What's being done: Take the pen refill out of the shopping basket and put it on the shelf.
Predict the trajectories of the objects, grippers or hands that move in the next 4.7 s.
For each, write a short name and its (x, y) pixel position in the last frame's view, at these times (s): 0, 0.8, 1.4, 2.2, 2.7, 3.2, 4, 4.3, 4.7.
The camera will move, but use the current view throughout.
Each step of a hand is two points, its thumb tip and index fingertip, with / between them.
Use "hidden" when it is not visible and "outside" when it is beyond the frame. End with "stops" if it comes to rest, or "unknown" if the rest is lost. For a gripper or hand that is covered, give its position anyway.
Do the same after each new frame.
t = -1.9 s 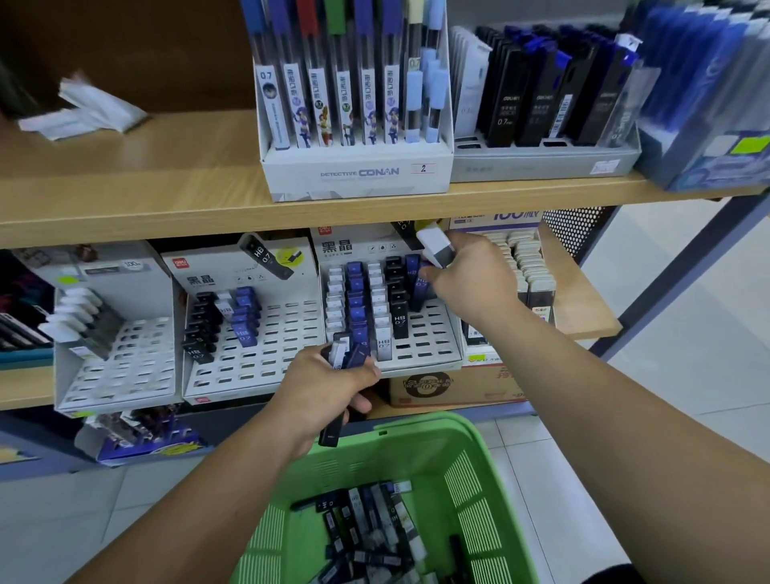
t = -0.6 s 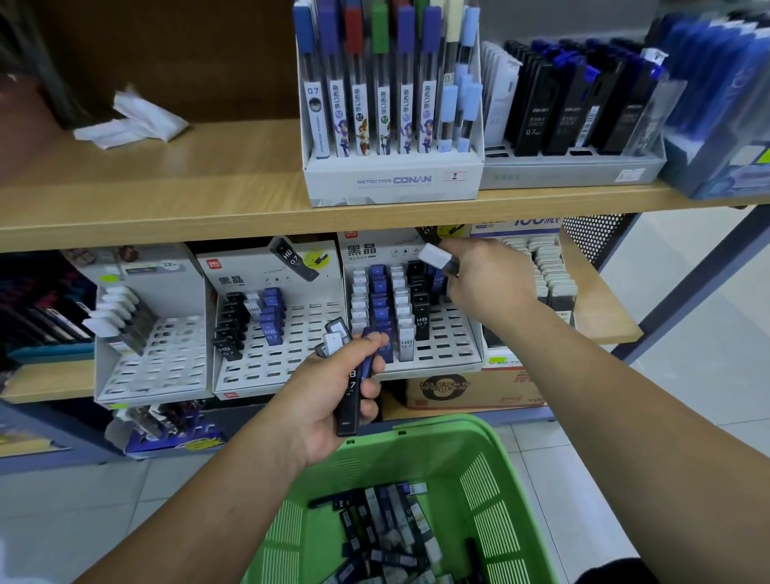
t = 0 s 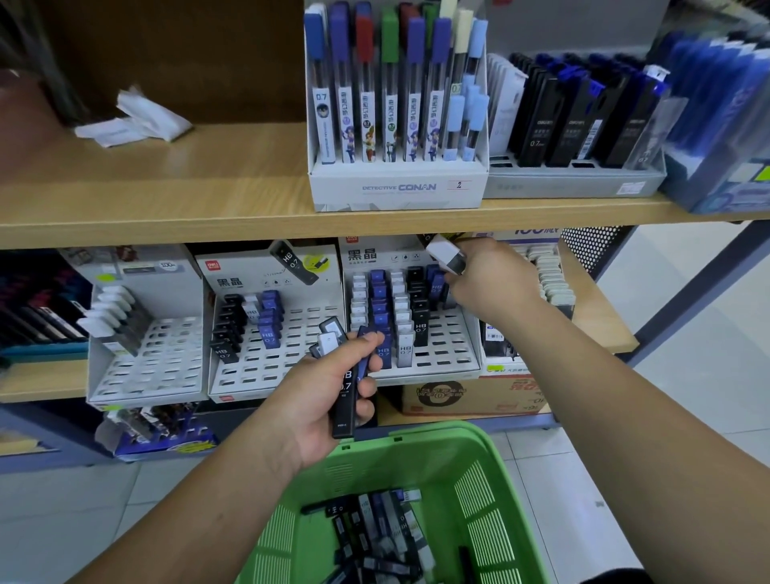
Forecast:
blue refill case: (437, 288) (435, 293) hidden hidden (450, 324) stops
blue refill case: (362, 359) (359, 358) (374, 370) (394, 365) (520, 343) (529, 333) (468, 299) (461, 307) (455, 304)
black refill case: (345, 400) (342, 399) (351, 411) (316, 418) hidden hidden hidden hidden hidden
grey refill case: (328, 344) (325, 343) (348, 338) (316, 336) hidden hidden hidden hidden hidden
clear white-capped lead case: hidden hidden (421, 305) (433, 326) (528, 321) hidden hidden hidden hidden
clear white-capped lead case: hidden hidden (479, 377) (501, 389) (571, 408) (550, 394) hidden hidden hidden
clear white-capped lead case: (448, 254) (442, 262) (431, 287) (444, 304) (544, 305) (548, 294) (486, 267) (476, 275) (474, 276)
white slotted refill display box: (409, 315) (409, 315) (409, 315) (409, 315) (413, 316) (410, 315) (410, 340) stops
left hand: (383, 340)/(388, 341) (380, 338)/(381, 341) (399, 343)/(396, 351) (364, 339)/(359, 355) (445, 373)/(439, 378) (415, 375)/(412, 382) (412, 411)/(409, 420) (418, 402)/(414, 404) (417, 401)/(411, 404)
right hand: (453, 270)/(454, 267) (451, 280)/(448, 276) (394, 325)/(400, 331) (410, 352)/(418, 351) (502, 331)/(516, 327) (507, 310)/(512, 302) (460, 284)/(465, 265) (453, 295)/(456, 281) (448, 294)/(453, 286)

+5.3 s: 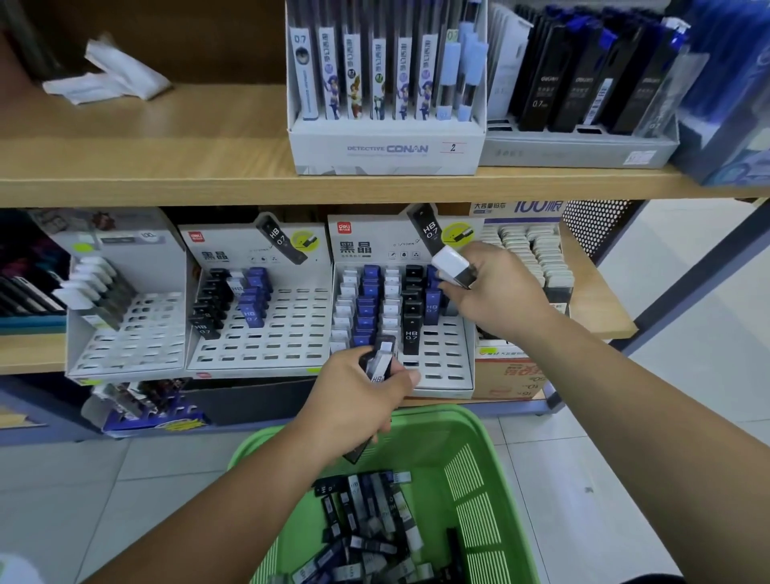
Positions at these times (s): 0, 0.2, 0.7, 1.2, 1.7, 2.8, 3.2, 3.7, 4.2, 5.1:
black refill case: (360, 446) (370, 431) (396, 386) (351, 372) (256, 352) (202, 337) stops
grey refill case: (380, 365) (380, 352) (383, 329) (335, 317) (209, 330) (150, 364) (199, 353) (241, 358) (353, 329) (452, 283)
black refill case: hidden hidden hidden hidden hidden hidden (118, 340) (157, 316) (291, 315) (406, 332)
black refill case: hidden hidden hidden hidden hidden (89, 362) (92, 353) (138, 330) (271, 328) (372, 343)
clear white-capped lead case: hidden hidden hidden (409, 331) (280, 314) (233, 321) (216, 324) (264, 332) (411, 304) hidden
clear white-capped lead case: hidden hidden hidden (473, 415) (327, 395) (287, 393) (273, 393) (325, 397) (448, 392) hidden
clear white-capped lead case: (455, 267) (469, 255) (452, 350) (424, 309) (294, 291) (215, 306) (227, 303) (274, 309) (432, 287) (506, 246)
white slotted refill display box: (399, 313) (398, 313) (400, 299) (396, 292) stops
left hand: (413, 368)/(399, 381) (416, 352)/(407, 378) (423, 332)/(426, 348) (360, 302)/(358, 315) (214, 317)/(208, 351) (122, 366)/(134, 376) (145, 341)/(150, 361) (186, 330)/(189, 337) (306, 322)/(306, 350) (400, 339)/(406, 339)
right hand: (441, 285)/(447, 277) (446, 274)/(455, 273) (438, 396)/(457, 377) (375, 345)/(398, 353) (256, 340)/(264, 325) (200, 334)/(204, 326) (184, 344)/(201, 345) (235, 361)/(249, 358) (378, 323)/(380, 318) (478, 263)/(485, 259)

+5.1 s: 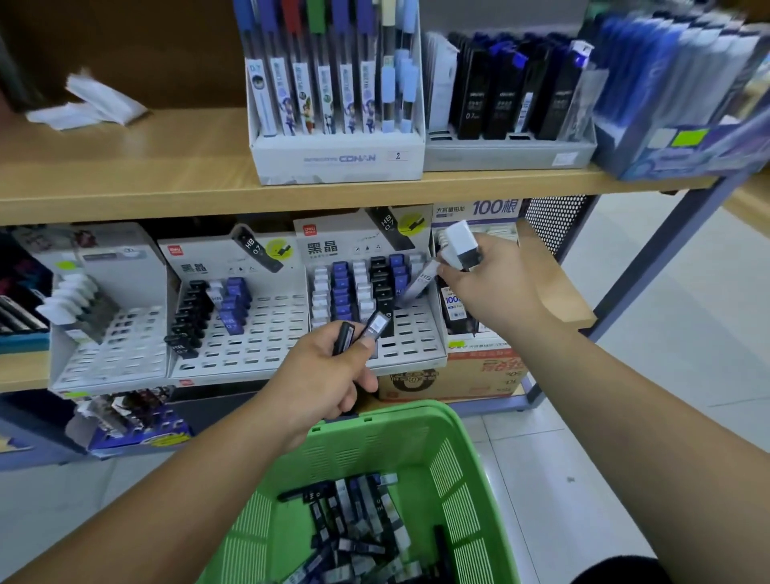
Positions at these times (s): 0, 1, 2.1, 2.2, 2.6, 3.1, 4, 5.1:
black refill case: (374, 328) (406, 347) (353, 372) (309, 364) (176, 345) (155, 328) (126, 361) (146, 353)
black refill case: (343, 340) (378, 358) (312, 363) (280, 356) (185, 349) (149, 346) (173, 350) (267, 288)
clear white-capped lead case: hidden hidden (404, 338) (371, 318) hidden hidden hidden (282, 348)
clear white-capped lead case: hidden (482, 407) (450, 425) (409, 408) (291, 379) hidden hidden (318, 402)
clear white-capped lead case: (463, 244) (452, 312) (421, 321) (388, 300) (250, 288) (238, 274) (168, 340) (299, 333)
left hand: (369, 334)/(374, 335) (405, 356)/(406, 355) (345, 384)/(350, 379) (321, 375)/(317, 369) (207, 358)/(198, 356) (151, 338)/(155, 357) (122, 356)/(117, 366) (242, 286)/(246, 280)
right hand: (440, 262)/(445, 257) (416, 337)/(425, 339) (373, 354)/(374, 342) (335, 336)/(342, 326) (216, 325)/(228, 318) (210, 306)/(217, 299) (171, 358)/(168, 357) (253, 363)/(261, 370)

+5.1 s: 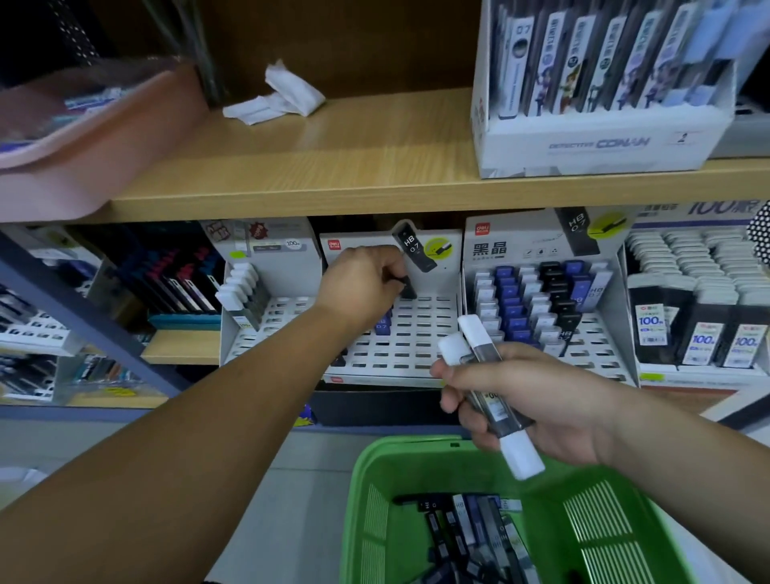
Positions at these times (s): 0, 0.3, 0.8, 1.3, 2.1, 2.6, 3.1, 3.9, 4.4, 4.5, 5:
clear white-capped lead case: (463, 365) (477, 352) (474, 333) (430, 355) (372, 367) (260, 340) (234, 317) (227, 316) (220, 310) stops
clear white-capped lead case: (511, 436) (508, 430) (511, 414) (465, 440) (407, 354) hidden hidden hidden (214, 356) (210, 346) (192, 338)
clear white-capped lead case: (484, 349) (506, 346) (508, 340) (481, 371) (434, 340) (290, 298) (259, 294) (233, 300) (264, 314) (271, 312) (283, 282)
left hand: (393, 285)/(399, 279) (389, 282)/(395, 280) (403, 278)/(410, 281) (420, 332)/(418, 344) (356, 325)/(357, 315) (219, 358)/(222, 362) (221, 369)/(225, 354) (219, 369)/(221, 351) (234, 351)/(234, 354) (241, 353)/(246, 347) (199, 342)/(214, 332)
right hand: (436, 380)/(435, 385) (450, 358)/(435, 363) (470, 391)/(434, 357) (430, 406)/(412, 394) (382, 360)/(398, 366) (255, 335)/(266, 319) (239, 313)/(233, 301) (230, 316)/(230, 304) (233, 287)/(225, 314) (240, 284)/(227, 305) (261, 290)/(255, 279)

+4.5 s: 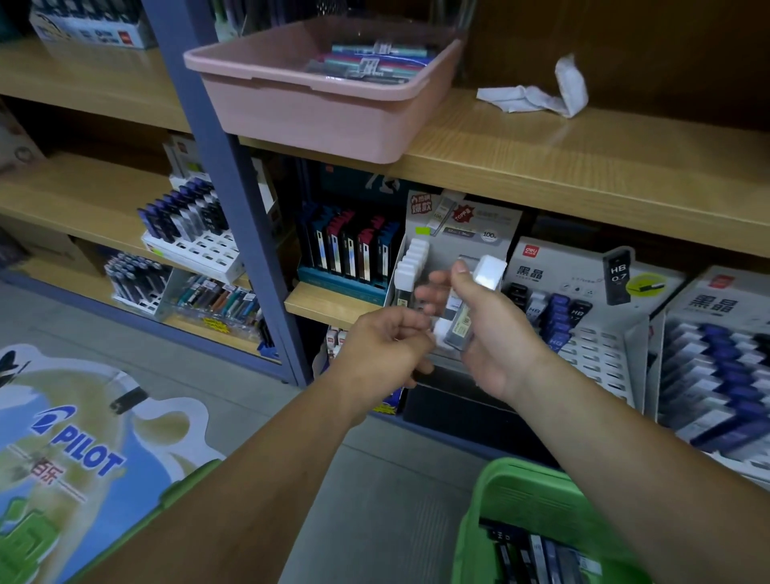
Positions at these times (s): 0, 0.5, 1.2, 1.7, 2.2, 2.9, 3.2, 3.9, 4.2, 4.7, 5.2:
clear white-capped lead case: (445, 323) (423, 308) (405, 295) (401, 298) (398, 301) (415, 301) stops
clear white-capped lead case: (474, 302) (495, 277) (440, 288) (428, 288) (445, 283) (459, 334) (447, 297) (423, 303) (403, 307) stops
left hand: (431, 334)/(435, 329) (392, 310)/(408, 305) (381, 338)/(384, 326) (383, 338)/(386, 323) (397, 330)/(385, 308) (391, 314)/(400, 288) (444, 333)/(422, 324) (373, 341)/(382, 327) (384, 341)/(385, 330) (395, 339)/(397, 325) (407, 336)/(406, 318)
right hand: (453, 266)/(426, 283) (471, 279)/(463, 265) (406, 304)/(415, 302) (402, 311)/(414, 316) (412, 289)/(414, 287) (443, 300)/(425, 320) (445, 273)/(428, 274) (430, 304)/(428, 301) (408, 305)/(407, 309) (407, 308)/(410, 271) (414, 316)/(420, 255)

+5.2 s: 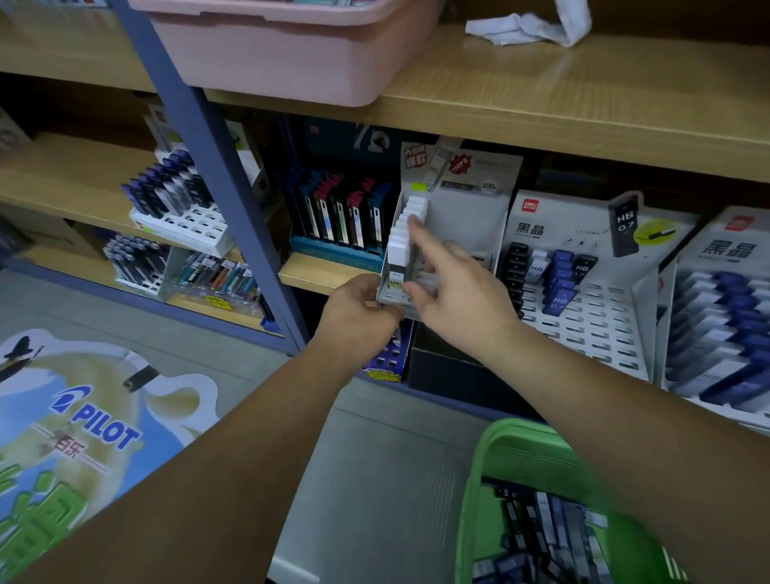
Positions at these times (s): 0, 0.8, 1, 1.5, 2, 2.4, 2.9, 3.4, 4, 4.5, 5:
bunch of blue, black and grey refill cases: hidden hidden hidden (532, 581) (534, 580) (534, 574) (528, 558) (551, 544) (615, 449) (551, 366) (537, 347)
bunch of black and clear refill cases: hidden hidden hidden (606, 577) outside (592, 574) outside (640, 572) outside outside (719, 401)
grey refill case: hidden hidden hidden hidden hidden hidden hidden hidden (736, 482) (654, 328) (614, 314)
left hand: (400, 299)/(398, 280) (605, 579)/(592, 574) outside/(541, 575) outside/(504, 534) outside/(515, 566) outside/(524, 569) outside/(517, 554) (585, 542)/(562, 523) (702, 437)/(695, 430) (608, 300)/(600, 324) (598, 307)/(593, 305)
right hand: (407, 278)/(410, 213) (612, 578)/(614, 575) outside outside/(610, 570) (569, 577)/(592, 559) (569, 573)/(576, 562) (596, 557)/(595, 552) (607, 514)/(601, 532) (742, 434)/(693, 433) (696, 357)/(683, 334) (642, 341)/(635, 353)

